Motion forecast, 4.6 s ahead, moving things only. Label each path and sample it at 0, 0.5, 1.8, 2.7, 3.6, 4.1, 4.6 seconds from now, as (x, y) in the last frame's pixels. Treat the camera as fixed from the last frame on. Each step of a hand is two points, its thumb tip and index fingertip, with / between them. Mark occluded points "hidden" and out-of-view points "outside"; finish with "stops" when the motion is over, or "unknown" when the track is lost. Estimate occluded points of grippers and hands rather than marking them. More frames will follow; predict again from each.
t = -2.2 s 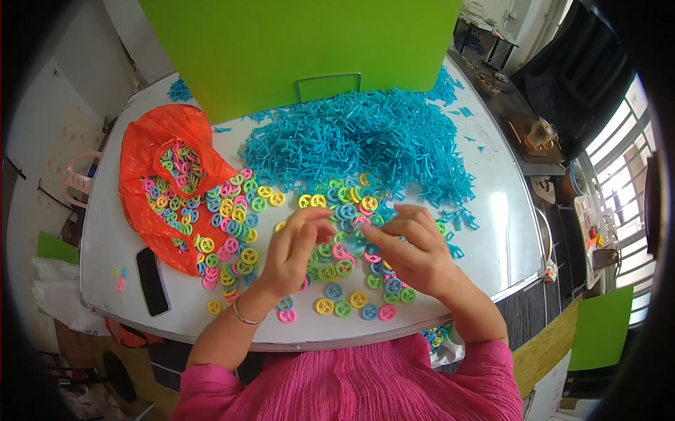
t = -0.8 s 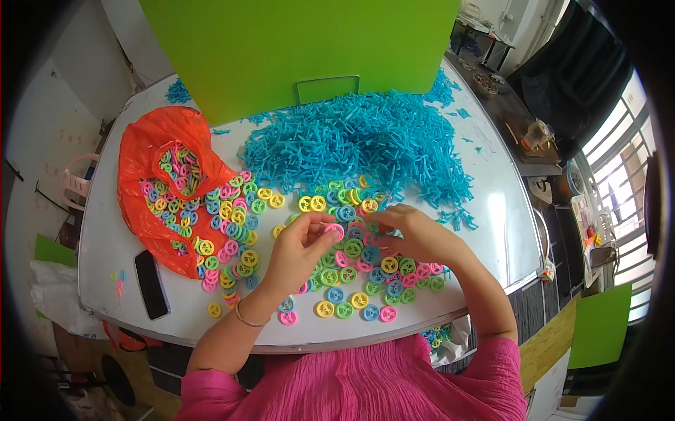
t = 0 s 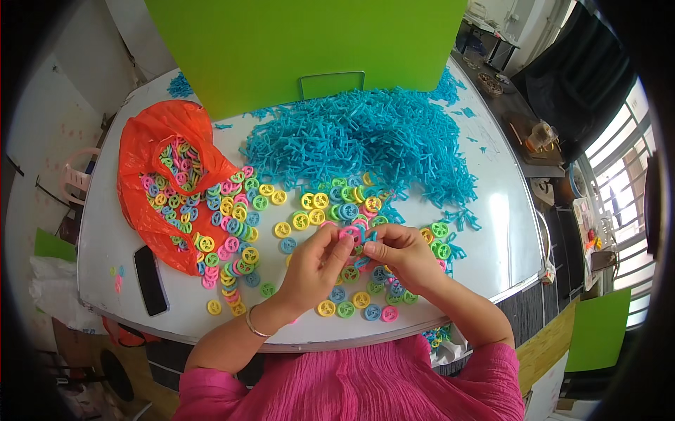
pink plastic wheel: (349, 236) (350, 245) (389, 252) (394, 263) (375, 270) (380, 271) (431, 314)
teal plastic toy frame: (368, 239) (364, 246) (408, 250) (381, 238) (378, 248) (382, 246) (438, 294)
pink plastic wheel: hidden hidden hidden (361, 233) (358, 249) (361, 250) (430, 294)
left hand: (346, 241)/(350, 241) (345, 243)/(340, 250) (350, 239)/(350, 234) (357, 231)/(361, 237) (350, 243)/(356, 256) (351, 238)/(357, 260) (325, 225)/(315, 226)
right hand: (368, 247)/(359, 237) (359, 257)/(354, 243) (405, 250)/(396, 240) (385, 232)/(382, 234) (368, 251)/(372, 248) (372, 246)/(378, 248) (434, 300)/(424, 293)

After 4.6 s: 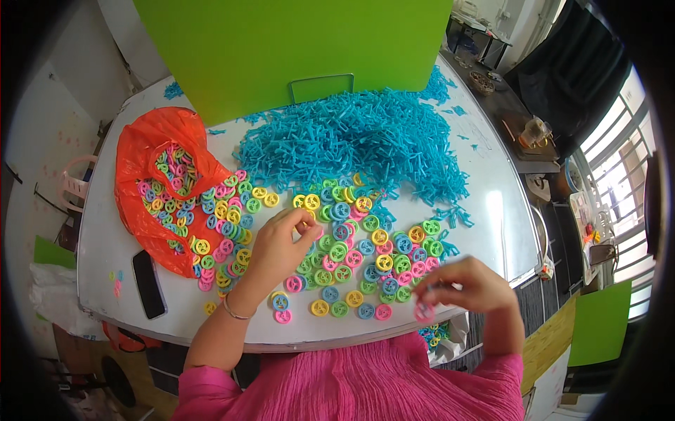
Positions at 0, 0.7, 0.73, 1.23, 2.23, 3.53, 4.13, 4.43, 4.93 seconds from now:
green plastic wheel: hidden (346, 244) (347, 243) (352, 242) (344, 236) (346, 258) (353, 261) (354, 263) (359, 256)
teal plastic toy frame: hidden (386, 210) (386, 209) (368, 245) (357, 245) hidden hidden hidden (374, 274)
left hand: (319, 225)/(309, 226) (345, 249)/(338, 241) (345, 248)/(339, 239) (346, 242)/(353, 235) (336, 232)/(346, 240) (339, 246)/(349, 260) (344, 249)/(350, 264) (350, 253)/(345, 262) (356, 265)/(352, 255)
right hand: (428, 298)/(418, 291) (397, 217)/(394, 204) (394, 219)/(391, 205) (374, 259)/(353, 222) (365, 245)/(357, 233) (356, 263)/(350, 249) (358, 250)/(355, 234) (358, 254)/(354, 234) (363, 247)/(349, 237)

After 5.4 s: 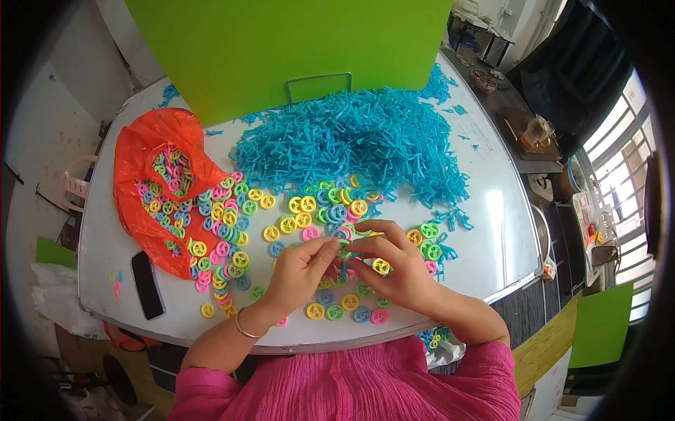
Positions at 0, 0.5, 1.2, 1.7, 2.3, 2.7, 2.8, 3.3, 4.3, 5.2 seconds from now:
green plastic wheel: (344, 250) (344, 256) (346, 255) (353, 266) hidden hidden hidden hidden hidden hidden
teal plastic toy frame: (344, 269) (352, 259) (364, 253) (366, 243) (367, 233) (351, 253) (351, 254) (364, 260) (352, 247) (365, 250)
green plastic wheel: hidden hidden hidden hidden hidden (340, 245) (341, 248) (349, 259) (346, 244) (348, 249)
left hand: (337, 248)/(344, 250) (339, 250)/(346, 256) (343, 263)/(347, 238) (341, 255)/(349, 254) (337, 253)/(336, 240) (334, 248)/(338, 234) (333, 251)/(339, 235) (336, 263)/(341, 253) (336, 251)/(339, 249) (335, 258)/(341, 240)
right hand: (356, 266)/(354, 243) (363, 261)/(356, 255) (364, 261)/(370, 237) (379, 274)/(362, 267) (373, 244)/(366, 234) (356, 259)/(354, 240) (355, 264)/(354, 244) (355, 273)/(357, 255) (362, 256)/(358, 246) (363, 262)/(365, 234)

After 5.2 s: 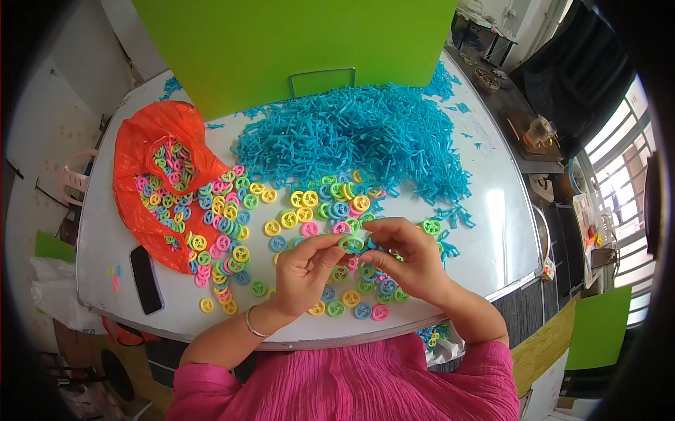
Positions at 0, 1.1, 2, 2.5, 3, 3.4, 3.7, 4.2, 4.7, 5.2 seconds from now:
light blue plastic wheel: hidden (329, 240) (330, 232) (329, 228) (339, 232) (341, 241) (344, 243) (346, 242) (354, 245) (365, 269)
teal plastic toy frame: hidden hidden (358, 240) (359, 238) (362, 235) (356, 244) (356, 246) (357, 245) (346, 238) (375, 250)
left hand: (338, 253)/(344, 235) (336, 251)/(333, 229) (331, 234)/(336, 219) (321, 228)/(325, 222) (330, 238)/(339, 228) (332, 243)/(341, 231) (332, 245)/(342, 231) (334, 246)/(340, 229) (329, 232)/(341, 239) (337, 223)/(337, 204)
right hand: (366, 258)/(369, 230) (378, 196)/(370, 178) (372, 220)/(362, 222) (365, 231)/(359, 220) (359, 240)/(350, 225) (350, 256)/(347, 229) (354, 253)/(350, 225) (355, 255)/(351, 224) (376, 259)/(368, 222) (383, 243)/(373, 239)

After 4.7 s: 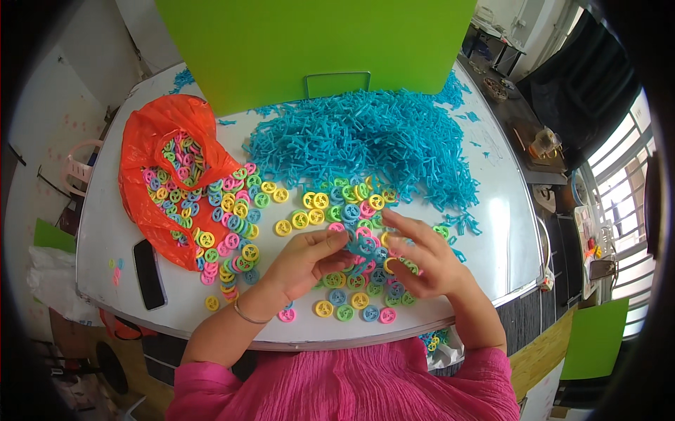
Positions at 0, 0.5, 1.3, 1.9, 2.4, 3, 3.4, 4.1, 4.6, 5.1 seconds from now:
light blue plastic wheel: (364, 247) (375, 271) (371, 270) hidden hidden (370, 267) (370, 273) (374, 278) stops
teal plastic toy frame: (355, 240) (385, 253) (366, 250) (360, 240) (354, 232) (367, 244) (367, 254) (376, 247) (374, 249) hidden
left hand: (340, 234)/(350, 241) (346, 226)/(347, 207) (350, 248)/(355, 236) (351, 245)/(356, 235) (351, 243)/(353, 219) (347, 239)/(352, 226) (348, 243)/(356, 233) (349, 244)/(359, 230) (353, 244)/(359, 235) (353, 248)/(359, 240)
right hand: (386, 262)/(381, 225) (393, 246)/(383, 242) (371, 239)/(364, 228) (360, 248)/(356, 243) (363, 234)/(360, 228) (371, 230)/(369, 230) (366, 250)/(366, 244) (369, 251)/(370, 239) (371, 253)/(371, 243) (369, 254)/(370, 245)

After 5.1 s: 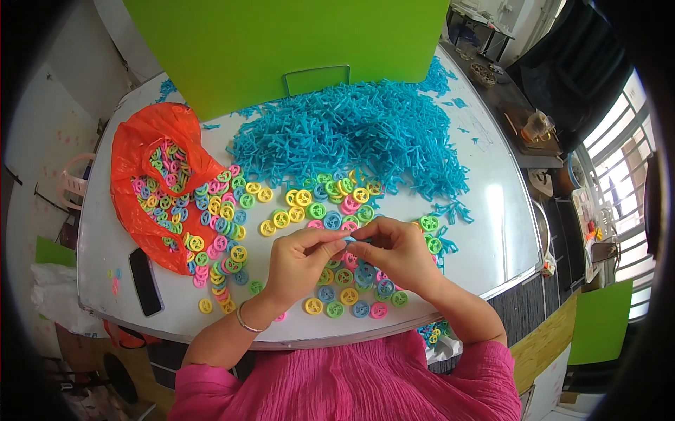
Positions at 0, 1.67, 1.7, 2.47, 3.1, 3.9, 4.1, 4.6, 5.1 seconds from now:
teal plastic toy frame: hidden hidden hidden (370, 199) (357, 208) (344, 226) stops
left hand: (339, 244)/(344, 235) (324, 228)/(316, 220) (325, 229)/(317, 221) (329, 229)/(324, 223) (322, 222)/(319, 216) (323, 224)/(324, 219) (322, 223)/(324, 217) (321, 217)/(325, 216) (328, 224)/(327, 228)
right hand: (355, 249)/(357, 240) (403, 186)/(387, 174) (403, 185)/(386, 174) (370, 215)/(368, 189) (361, 220)/(358, 196) (341, 236)/(340, 225) (338, 240)/(341, 227) (340, 239)/(344, 223) (345, 241)/(343, 217)

